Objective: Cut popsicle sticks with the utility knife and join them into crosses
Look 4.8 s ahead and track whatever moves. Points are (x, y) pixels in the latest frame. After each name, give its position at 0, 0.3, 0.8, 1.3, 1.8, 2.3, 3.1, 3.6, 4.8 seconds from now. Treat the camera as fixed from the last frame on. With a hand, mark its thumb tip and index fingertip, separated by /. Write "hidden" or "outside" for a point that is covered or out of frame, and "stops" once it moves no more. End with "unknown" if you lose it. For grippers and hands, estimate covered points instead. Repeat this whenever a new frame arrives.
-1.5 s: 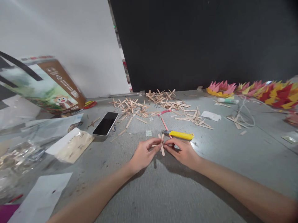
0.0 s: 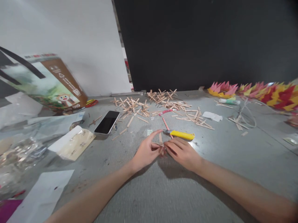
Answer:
wooden popsicle stick cross: (162, 145) (162, 145) (162, 145) (166, 142) (167, 146) (165, 144) (166, 140) stops
left hand: (167, 147)/(162, 131) (168, 146)/(163, 133) (167, 145)/(165, 134) (164, 143)/(163, 132) (169, 155)/(167, 139) (166, 151)/(164, 138) (164, 146)/(165, 141) (167, 148)/(163, 138) (166, 144)/(164, 141)
right hand: (168, 149)/(165, 148) (167, 149)/(164, 148) (168, 147)/(165, 147) (173, 142)/(166, 141) (171, 143)/(168, 145) (171, 145)/(167, 145) (169, 147)/(166, 142) (170, 144)/(166, 141) (167, 143)/(167, 146)

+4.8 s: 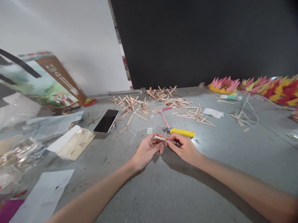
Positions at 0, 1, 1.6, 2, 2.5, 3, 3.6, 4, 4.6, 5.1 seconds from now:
right hand: (167, 141)/(167, 144) (167, 144)/(168, 147) (167, 145)/(167, 148) (167, 144)/(164, 143) (166, 144)/(165, 147) (170, 141)/(167, 148) (168, 143)/(164, 145) (171, 139)/(167, 143) (170, 140)/(170, 149) (171, 142)/(168, 147)

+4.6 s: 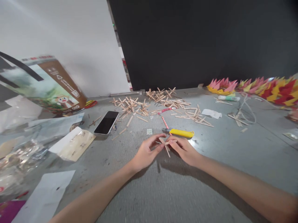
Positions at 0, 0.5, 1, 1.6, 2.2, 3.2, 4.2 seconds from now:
left hand: (165, 145)/(167, 136) (165, 146)/(165, 136) (160, 144)/(163, 136) (162, 144)/(162, 142) (159, 143)/(163, 135) (161, 141)/(165, 141) (163, 146)/(164, 137)
right hand: (169, 141)/(169, 149) (170, 142)/(168, 147) (169, 147)/(167, 148) (169, 147)/(166, 150) (169, 144)/(171, 149) (167, 146)/(166, 146) (170, 153)/(166, 151)

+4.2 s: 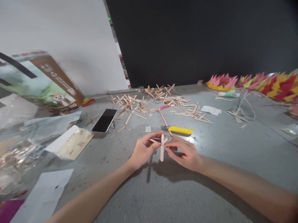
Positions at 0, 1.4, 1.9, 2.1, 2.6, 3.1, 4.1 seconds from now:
wooden popsicle stick cross: (162, 145) (164, 137) stops
left hand: (162, 144)/(163, 135) (165, 141)/(167, 142) (165, 142)/(167, 143) (165, 141)/(166, 144) (167, 141)/(165, 147) (166, 140)/(163, 146) (164, 141)/(164, 141)
right hand: (168, 150)/(165, 149) (169, 141)/(169, 143) (169, 142)/(170, 145) (169, 141)/(170, 144) (168, 141)/(171, 147) (169, 140)/(170, 144) (168, 141)/(167, 142)

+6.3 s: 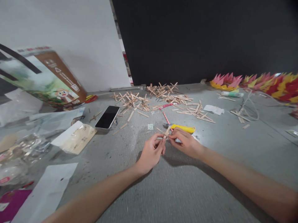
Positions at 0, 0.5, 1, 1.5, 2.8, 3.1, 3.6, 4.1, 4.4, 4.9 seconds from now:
right hand: (170, 140)/(170, 142) (170, 140)/(170, 141) (170, 141)/(169, 142) (171, 140)/(170, 142) (169, 147)/(167, 133) (170, 139)/(169, 139) (169, 138)/(170, 142) (170, 138)/(170, 141) (170, 137)/(170, 141) (168, 141)/(169, 136)

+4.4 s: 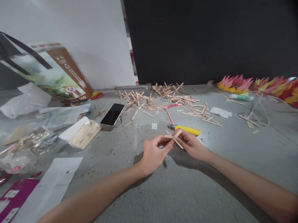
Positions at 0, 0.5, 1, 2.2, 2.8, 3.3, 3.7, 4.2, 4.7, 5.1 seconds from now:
left hand: (174, 141)/(174, 140) (169, 138)/(171, 137) (170, 138)/(171, 136) (169, 138)/(169, 137) (169, 137)/(169, 137) (169, 138)/(170, 138) (169, 138)/(169, 136) (169, 138)/(169, 134) (170, 138)/(171, 136) (170, 137)/(169, 132)
right hand: (175, 138)/(174, 142) (173, 141)/(174, 137) (173, 143)/(166, 139) (172, 143)/(168, 141) (173, 142)/(167, 138) (173, 143)/(168, 139) (173, 142)/(167, 139) (172, 143)/(167, 140) (172, 144)/(167, 140) (174, 142)/(167, 138)

